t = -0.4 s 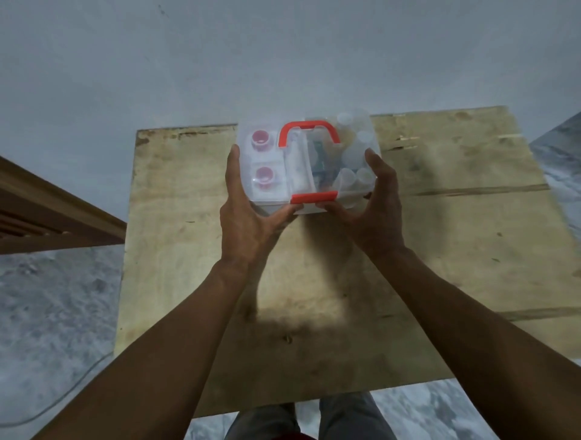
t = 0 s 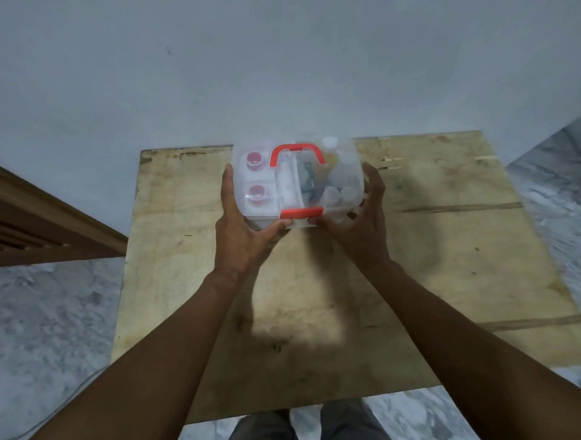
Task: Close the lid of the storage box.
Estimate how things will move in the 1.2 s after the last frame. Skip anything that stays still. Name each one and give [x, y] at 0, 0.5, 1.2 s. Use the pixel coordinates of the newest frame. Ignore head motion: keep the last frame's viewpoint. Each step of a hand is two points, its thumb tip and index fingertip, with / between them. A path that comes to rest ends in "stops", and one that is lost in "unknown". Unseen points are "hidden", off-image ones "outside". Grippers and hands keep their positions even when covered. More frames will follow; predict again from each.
clear plastic storage box with red handle: [299, 181] [296, 185] [288, 149]
left hand: [295, 216]/[238, 169] [290, 219]/[240, 173] [284, 187]/[238, 144]
right hand: [315, 210]/[357, 166] [312, 212]/[338, 175] [301, 174]/[329, 132]

